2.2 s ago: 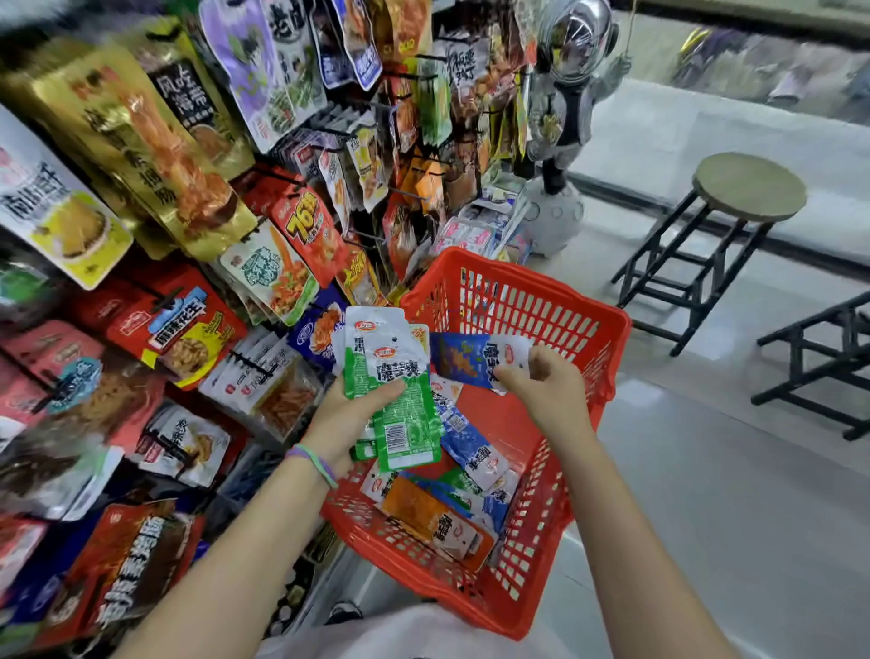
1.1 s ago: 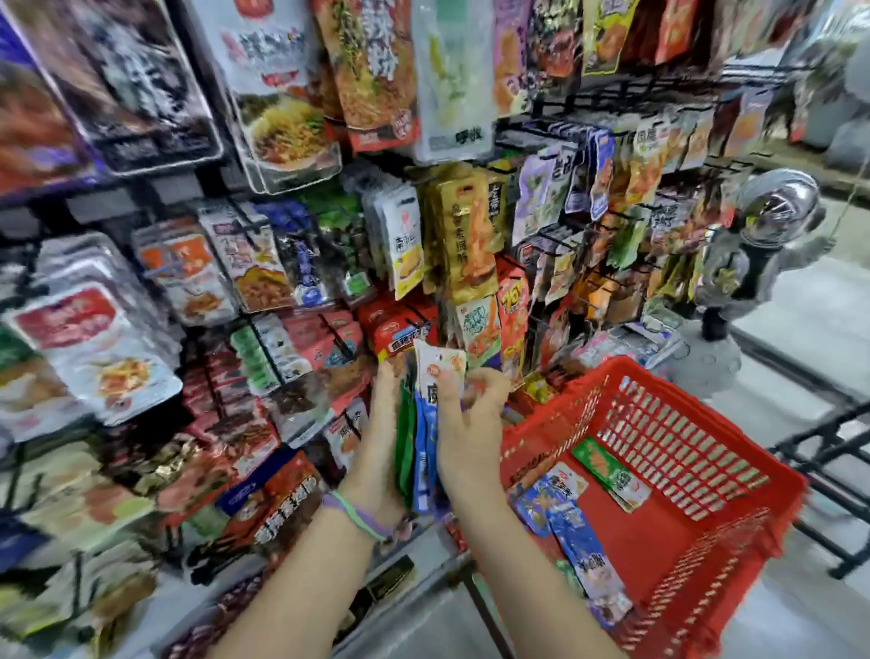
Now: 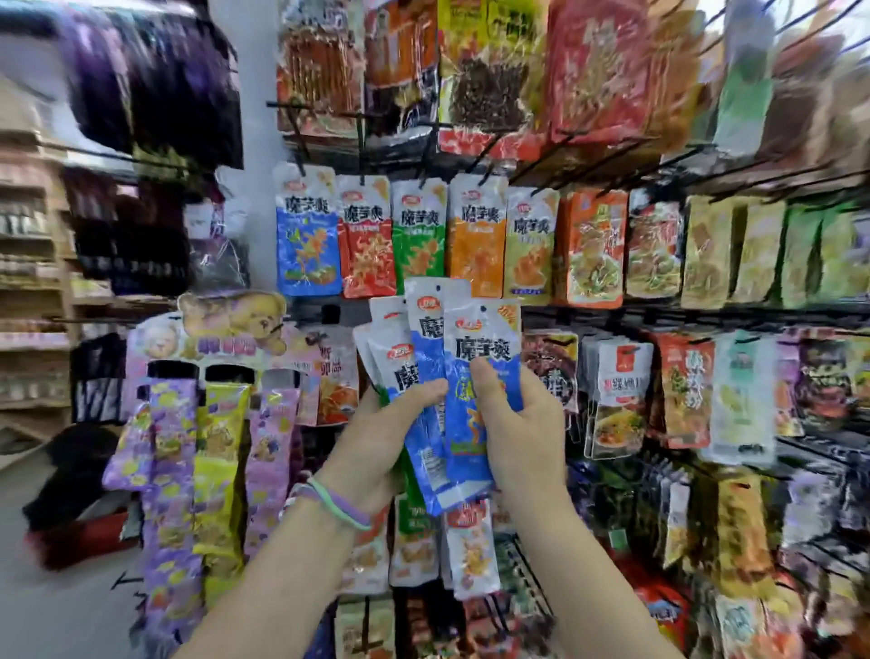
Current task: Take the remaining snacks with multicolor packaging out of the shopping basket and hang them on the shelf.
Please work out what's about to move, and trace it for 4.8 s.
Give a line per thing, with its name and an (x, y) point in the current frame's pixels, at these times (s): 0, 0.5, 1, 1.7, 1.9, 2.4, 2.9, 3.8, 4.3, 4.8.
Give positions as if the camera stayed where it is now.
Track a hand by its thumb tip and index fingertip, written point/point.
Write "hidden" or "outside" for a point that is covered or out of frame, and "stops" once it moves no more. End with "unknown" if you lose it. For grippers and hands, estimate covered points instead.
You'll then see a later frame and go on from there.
blue konjac snack packet: (483, 376) (499, 256) (379, 244) (285, 209) (283, 209) (287, 219) (259, 213) (259, 213) hidden hidden
blue konjac snack packet: (432, 351) (514, 217) (272, 208) (141, 194) (124, 190) (149, 190) (290, 205) (275, 219) (265, 204) (283, 215)
blue konjac snack packet: (415, 421) (434, 318) (264, 301) (216, 291) (211, 288) (222, 292) (255, 265) (229, 259) (228, 260) (236, 257)
left hand: (449, 390)/(447, 366) (469, 274)/(482, 263) (274, 232)/(274, 235) (222, 227)/(242, 226) (219, 227)/(238, 226) (233, 233)/(238, 215) (264, 213)/(274, 213) (244, 203)/(242, 197) (238, 218)/(253, 217) (249, 209)/(260, 212)
right hand: (477, 360)/(477, 401) (470, 249)/(481, 284) (359, 173)/(375, 169) (292, 149)/(300, 174) (288, 137)/(297, 165) (311, 155)/(323, 143) (319, 208)/(340, 199) (288, 161)/(323, 194) (289, 141)/(286, 150) (308, 142)/(299, 155)

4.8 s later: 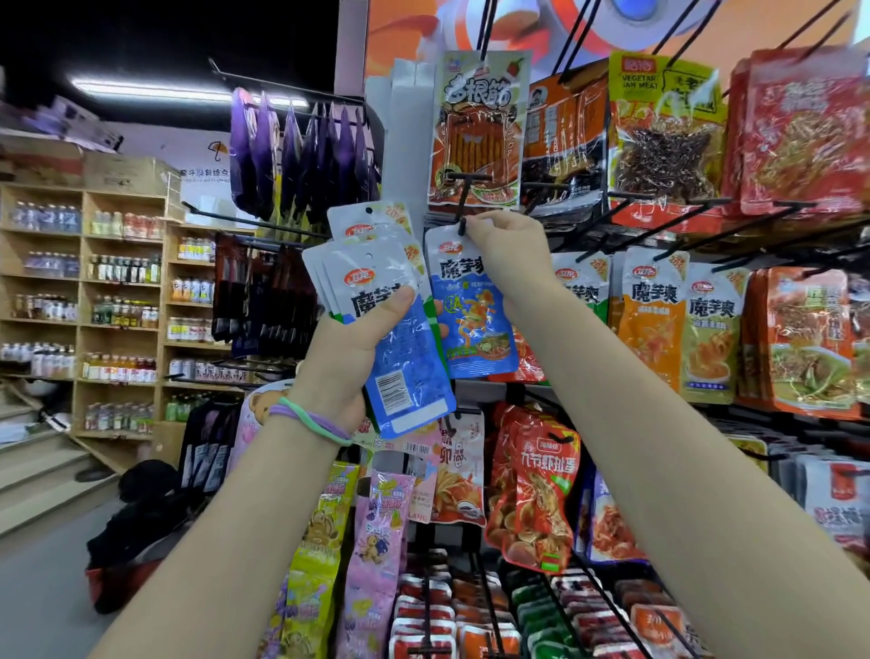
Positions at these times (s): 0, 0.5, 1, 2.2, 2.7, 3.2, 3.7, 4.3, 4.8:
blue konjac snack packet: (470, 302) (483, 274) (483, 274) hidden hidden hidden hidden hidden hidden
blue konjac snack packet: (391, 340) (417, 336) (500, 305) (467, 294) (455, 303) stops
green konjac snack packet: hidden (410, 409) (438, 340) (386, 327) (371, 334) (372, 344) (628, 323) (667, 307) (659, 307)
green konjac snack packet: hidden hidden hidden hidden hidden hidden (497, 353) (519, 343) (543, 348)
green konjac snack packet: hidden hidden (385, 245) (346, 225) (339, 224) (347, 237) (495, 241) (517, 230) (547, 230)
left hand: (423, 292)/(415, 291) (431, 286)/(448, 282) (427, 321)/(425, 294) (384, 309)/(384, 289) (377, 319)/(375, 292) (390, 326)/(392, 296) (546, 287)/(514, 310) (536, 288)/(539, 280) (565, 297)/(578, 305)
right hand: (473, 218)/(460, 231) (414, 313)/(428, 304) (498, 292)/(489, 288) (453, 207)/(461, 235) (470, 241)/(480, 235) (464, 254)/(468, 308) (593, 246)/(602, 239) (611, 224)/(637, 261) (616, 224)/(606, 243)

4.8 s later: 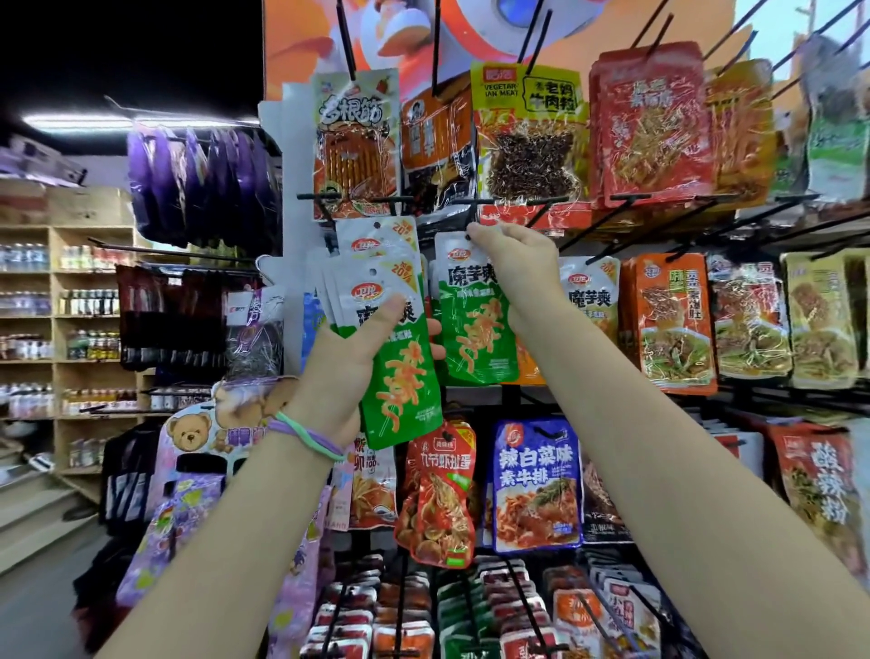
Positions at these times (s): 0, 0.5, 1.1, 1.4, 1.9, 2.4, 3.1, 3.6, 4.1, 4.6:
green konjac snack packet: (476, 307) (452, 311) (452, 311) (452, 311) hidden hidden hidden hidden hidden hidden
green konjac snack packet: (390, 353) (417, 363) (493, 325) (500, 325) (479, 306) (464, 320) hidden hidden hidden hidden
green konjac snack packet: hidden hidden (410, 362) (388, 368) (382, 365) (395, 365) (476, 326) (480, 310) (477, 318) hidden
green konjac snack packet: hidden hidden hidden hidden hidden hidden (391, 365) (377, 365) (420, 360) (480, 322)
green konjac snack packet: (378, 242) (408, 248) (397, 255) (372, 264) (365, 257) (388, 256) (377, 270) (362, 268) (392, 273) (374, 331)
left hand: (407, 303)/(418, 310) (457, 309)/(430, 307) (425, 288)/(394, 290) (393, 290)/(368, 285) (395, 291)/(372, 280) (410, 308)/(418, 316) (411, 296)/(387, 308) (388, 326)/(393, 316) (446, 341)/(427, 315) (405, 328)/(374, 346)
right hand: (471, 228)/(466, 246) (465, 267)/(475, 288) (478, 257)/(513, 249) (477, 271)/(490, 250) (463, 246)/(467, 235) (459, 276)/(461, 282) (467, 272)/(467, 249) (463, 259)/(469, 232) (424, 300)/(453, 336) (481, 266)/(499, 241)

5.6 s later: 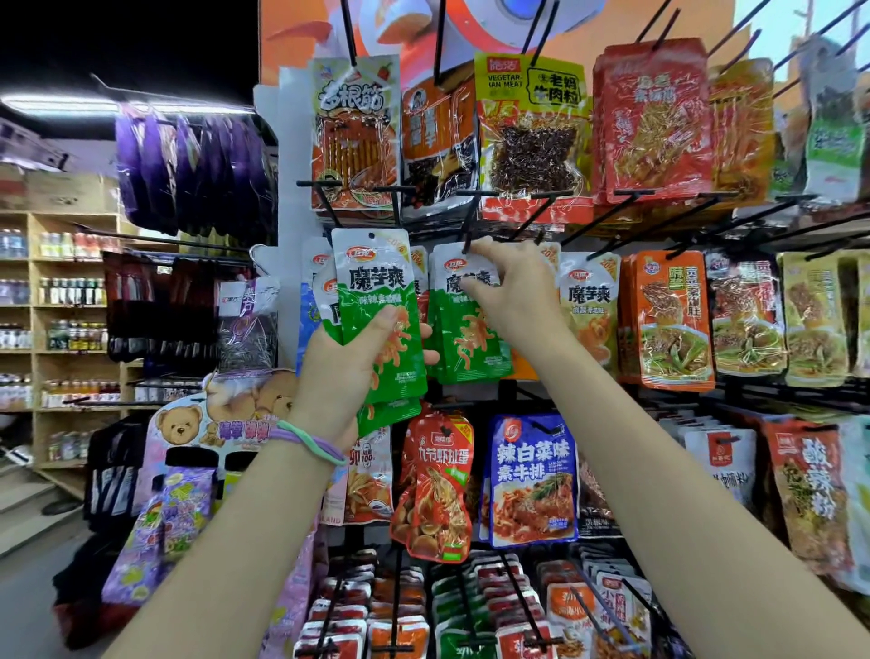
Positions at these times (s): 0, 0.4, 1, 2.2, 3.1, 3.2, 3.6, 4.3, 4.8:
green konjac snack packet: (469, 312) (485, 352) hidden hidden hidden hidden hidden hidden hidden
green konjac snack packet: (379, 315) (447, 308) (484, 300) hidden hidden hidden hidden hidden hidden
green konjac snack packet: (381, 408) (393, 338) (368, 341) (464, 322) (478, 302) (471, 302) (470, 311) (466, 313) hidden
left hand: (400, 306)/(406, 314) (461, 322)/(446, 310) (387, 294)/(403, 322) (452, 281)/(447, 285) (462, 221)/(466, 231) (462, 226)/(465, 231) (457, 243)/(453, 239) (464, 320)/(447, 272) outside
right hand: (461, 276)/(470, 247) (443, 280)/(462, 306) (470, 250)/(473, 226) (468, 262)/(473, 256) (473, 222)/(470, 246) (468, 224)/(463, 244) (477, 244)/(475, 239) (487, 306)/(495, 284) outside

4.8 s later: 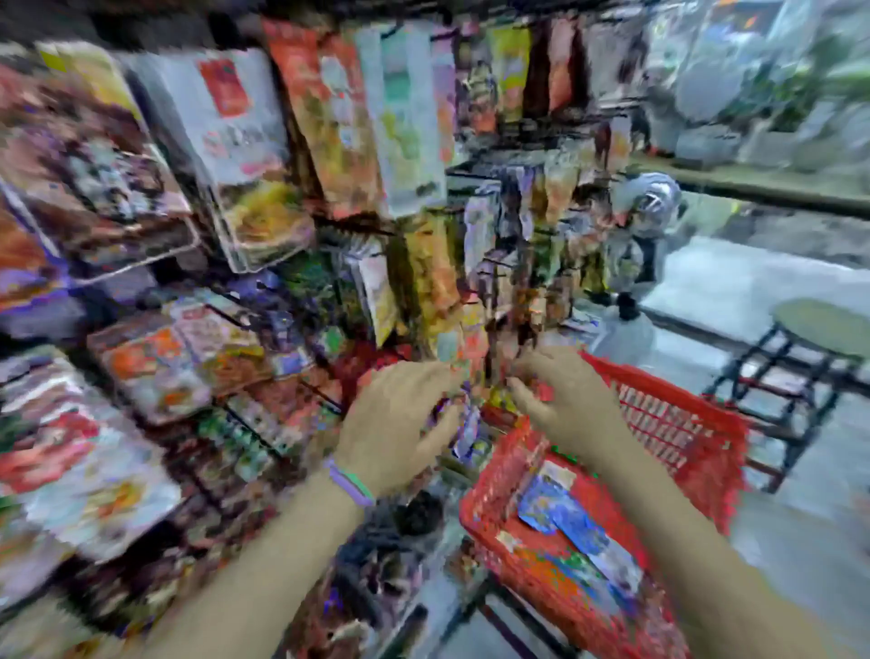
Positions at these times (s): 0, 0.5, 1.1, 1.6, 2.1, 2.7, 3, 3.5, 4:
bunch of blue and orange snack packets: (546, 500) (557, 496) (550, 498) (543, 496) (571, 485) (587, 470) (579, 490) (574, 414) (467, 386)
left hand: (453, 405)/(450, 382) (535, 490)/(504, 447) (533, 481)/(513, 435) (534, 482)/(515, 432) (553, 460)/(535, 429) (550, 468)/(526, 427) (551, 467)/(528, 426) (553, 437)/(559, 375) (458, 393)/(444, 376)
right hand: (510, 382)/(511, 381) (575, 508)/(584, 490) (556, 490)/(559, 497) (531, 474)/(539, 486) (565, 479)/(567, 477) (581, 470)/(604, 458) (567, 484)/(586, 485) (564, 409)/(552, 403) (472, 329)/(444, 355)

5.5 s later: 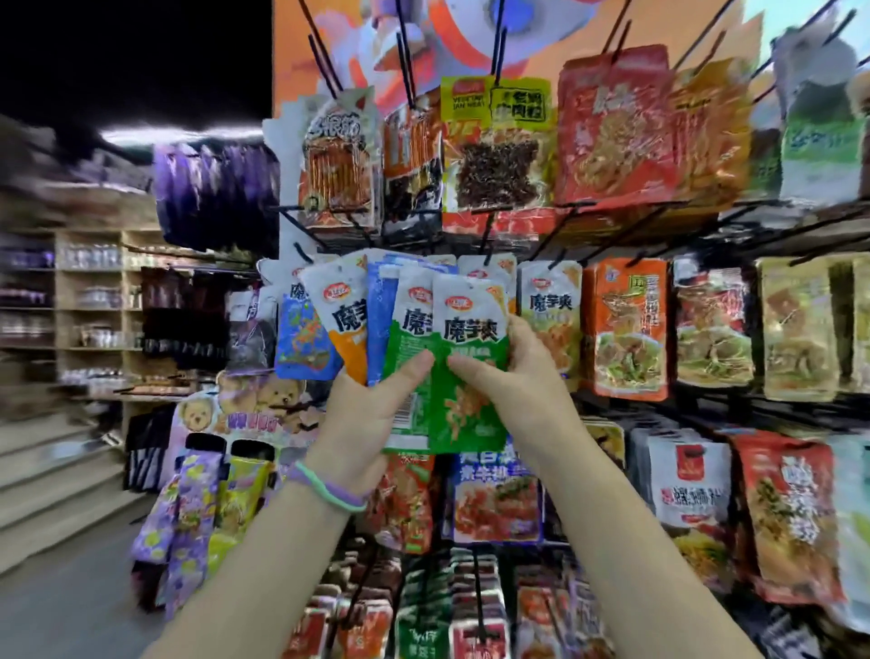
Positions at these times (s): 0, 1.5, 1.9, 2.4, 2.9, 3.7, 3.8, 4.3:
green konjac snack packet: (469, 364) (429, 321) (413, 363) hidden hidden hidden hidden hidden
green konjac snack packet: (411, 356) (338, 322) (370, 327) (381, 329) (421, 314) stops
bunch of blue and orange snack packets: (367, 319) (288, 302) (316, 294) (328, 305) (321, 312) (313, 313) (311, 315) (296, 317)
left hand: (448, 349)/(427, 347) (358, 308)/(364, 318) (361, 316)/(380, 309) (354, 306)/(371, 298) (340, 307)/(360, 302) (334, 306)/(353, 300) (333, 307)/(349, 301) (321, 310)/(337, 306)
right hand: (445, 344)/(473, 309) (419, 276)/(431, 257) (376, 301)/(388, 313) (374, 299)/(400, 300) (421, 255)/(417, 260) (419, 242)/(422, 252) (415, 243)/(425, 262) (419, 245)/(416, 248)

